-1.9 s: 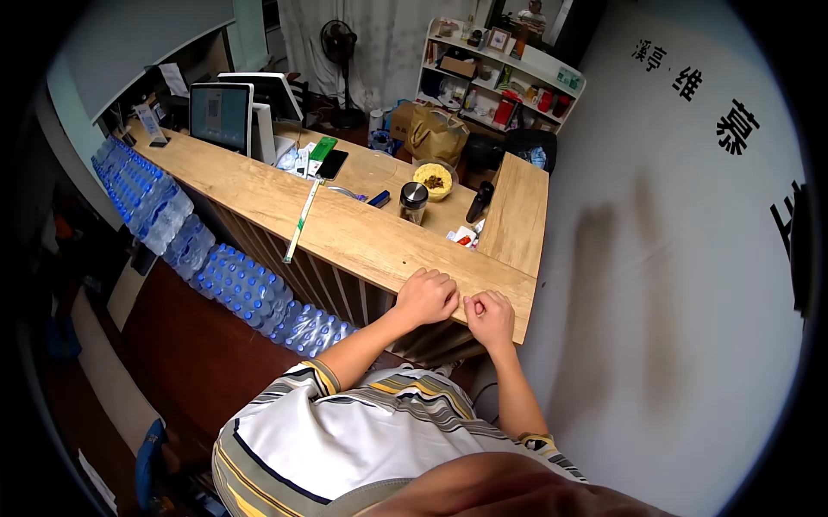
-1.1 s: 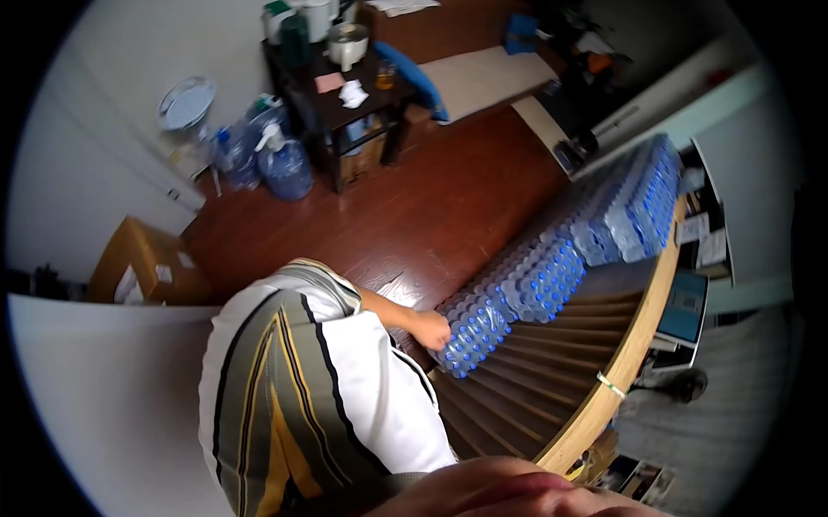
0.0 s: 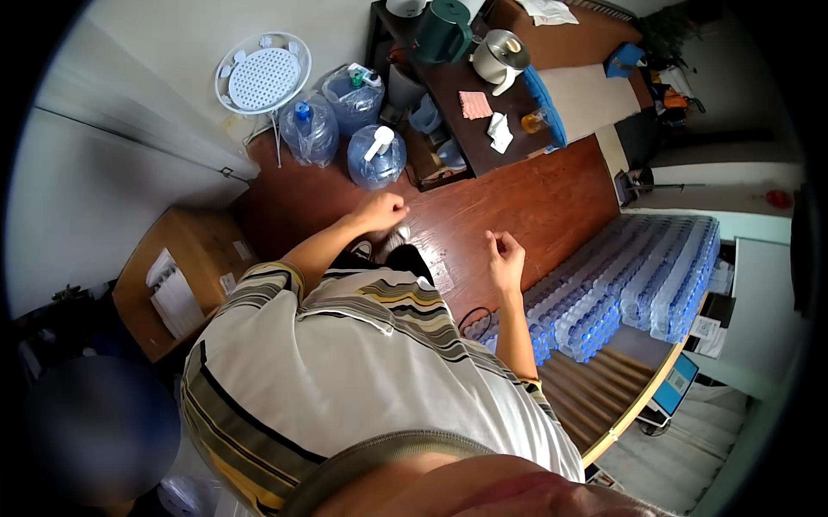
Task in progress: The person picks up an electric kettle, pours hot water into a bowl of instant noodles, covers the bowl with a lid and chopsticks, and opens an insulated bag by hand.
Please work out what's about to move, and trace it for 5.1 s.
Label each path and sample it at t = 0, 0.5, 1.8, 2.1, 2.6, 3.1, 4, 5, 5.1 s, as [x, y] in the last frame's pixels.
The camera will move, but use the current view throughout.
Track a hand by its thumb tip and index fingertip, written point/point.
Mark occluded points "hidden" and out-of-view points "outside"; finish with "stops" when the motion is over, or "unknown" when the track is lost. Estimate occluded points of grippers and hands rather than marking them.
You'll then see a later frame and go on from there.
dark green electric kettle: [442, 32] [442, 32] [442, 32] [442, 32] [442, 32] [443, 28] [486, 22] [591, 409] [594, 435]
left hand: [408, 210]/[398, 212] [347, 79]/[343, 81] [359, 73]/[351, 75] [360, 70]/[351, 75] [363, 50]/[366, 56] [358, 91]/[353, 97] [387, 69]/[378, 76] [589, 353]/[586, 346] [592, 358]/[588, 351]
right hand: [487, 232]/[488, 244] [452, 152]/[456, 160] [424, 143]/[426, 149] [426, 124]/[428, 129] [459, 39]/[480, 38] [454, 38]/[455, 40] [499, 40]/[499, 42] [567, 442]/[568, 442] [571, 464]/[571, 464]

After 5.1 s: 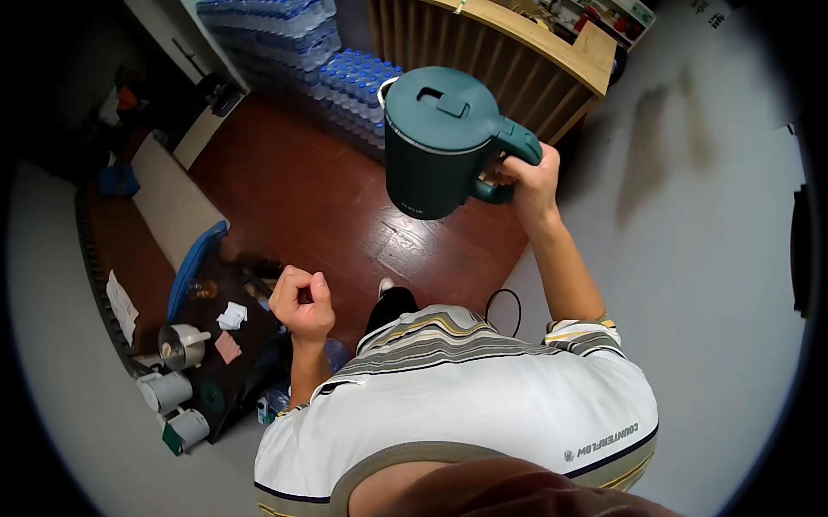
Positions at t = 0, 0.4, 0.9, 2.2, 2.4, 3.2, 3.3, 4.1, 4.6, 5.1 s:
dark green electric kettle: [439, 142] [546, 31] [594, 4] outside outside [555, 2] [552, 4] [533, 7] stops
left hand: [318, 272]/[313, 285] [394, 101]/[389, 115] [545, 55]/[539, 62] [579, 45]/[581, 49] [585, 36]/[586, 40] [571, 18]/[572, 24] [570, 18]/[571, 25] [562, 12]/[563, 17] stops
right hand: [501, 159]/[501, 159] [591, 48]/[593, 52] [624, 10]/[625, 14] outside outside outside outside outside stops

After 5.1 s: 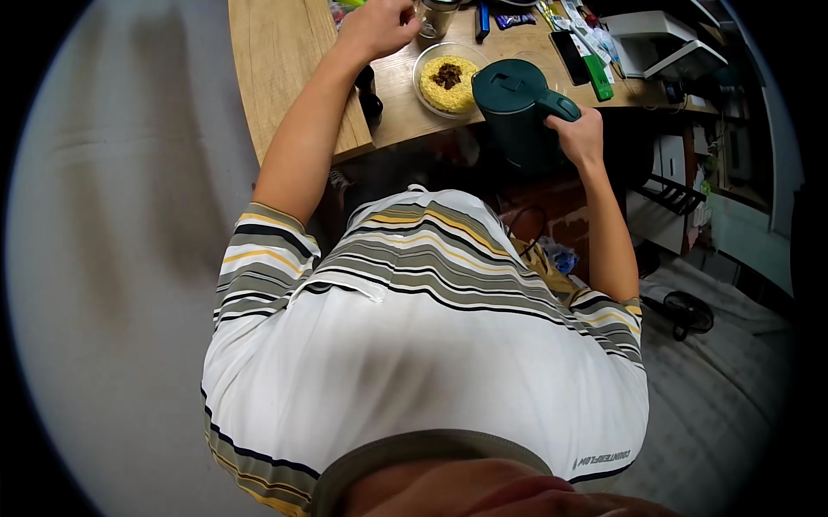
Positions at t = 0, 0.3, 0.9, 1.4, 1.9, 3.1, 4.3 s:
dark green electric kettle: [517, 109] [514, 106] [511, 99] [511, 98] [511, 102] [500, 105] [519, 98]
right hand: [550, 117]/[555, 116] [545, 110]/[551, 106] [542, 99]/[547, 95] [541, 95]/[551, 78] [542, 100]/[550, 84] [530, 104]/[537, 82] [530, 97]/[544, 80]

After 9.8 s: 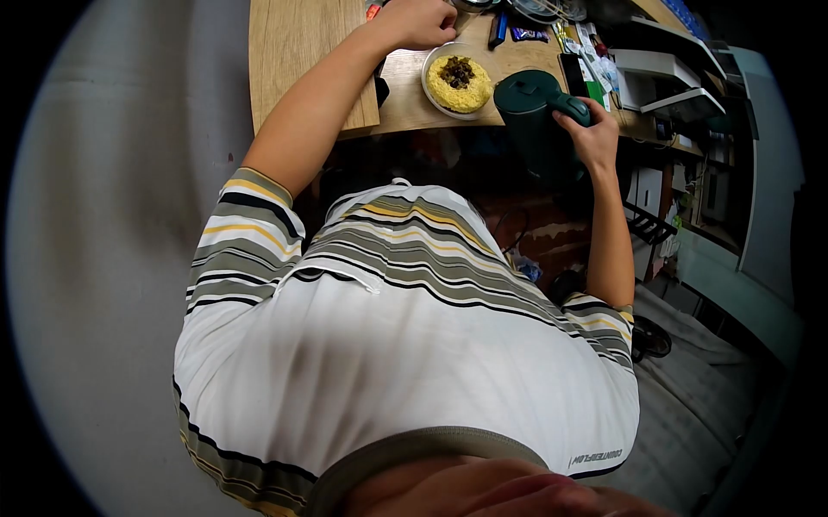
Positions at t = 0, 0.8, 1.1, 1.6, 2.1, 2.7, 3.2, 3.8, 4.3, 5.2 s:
right hand: [558, 113]/[569, 104] [552, 114]/[563, 102] [550, 111]/[561, 98] [545, 99]/[558, 85] unknown

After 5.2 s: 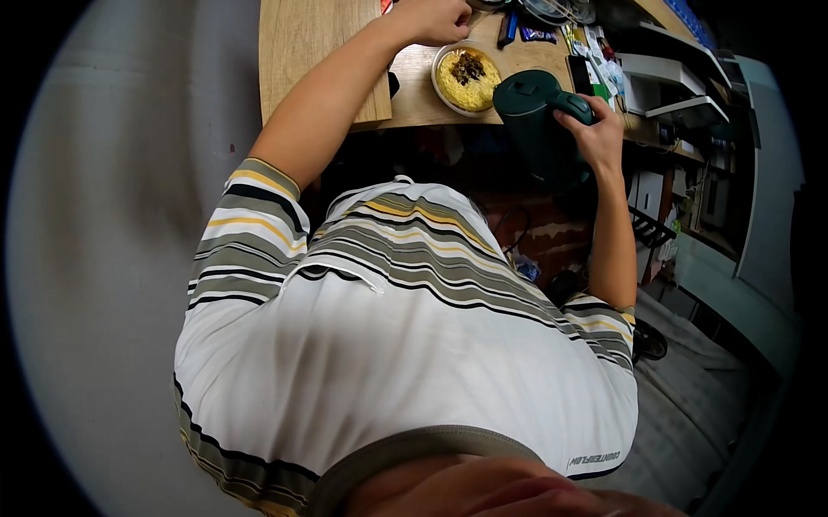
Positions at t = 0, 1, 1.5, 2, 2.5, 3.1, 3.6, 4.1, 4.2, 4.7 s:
dark green electric kettle: [537, 121] [571, 111] [529, 24] outside hidden hidden hidden hidden hidden hidden
left hand: [463, 26]/[455, 23] outside outside outside unknown
right hand: [560, 113]/[571, 100] [602, 154]/[619, 151] [617, 133]/[613, 135] outside unknown

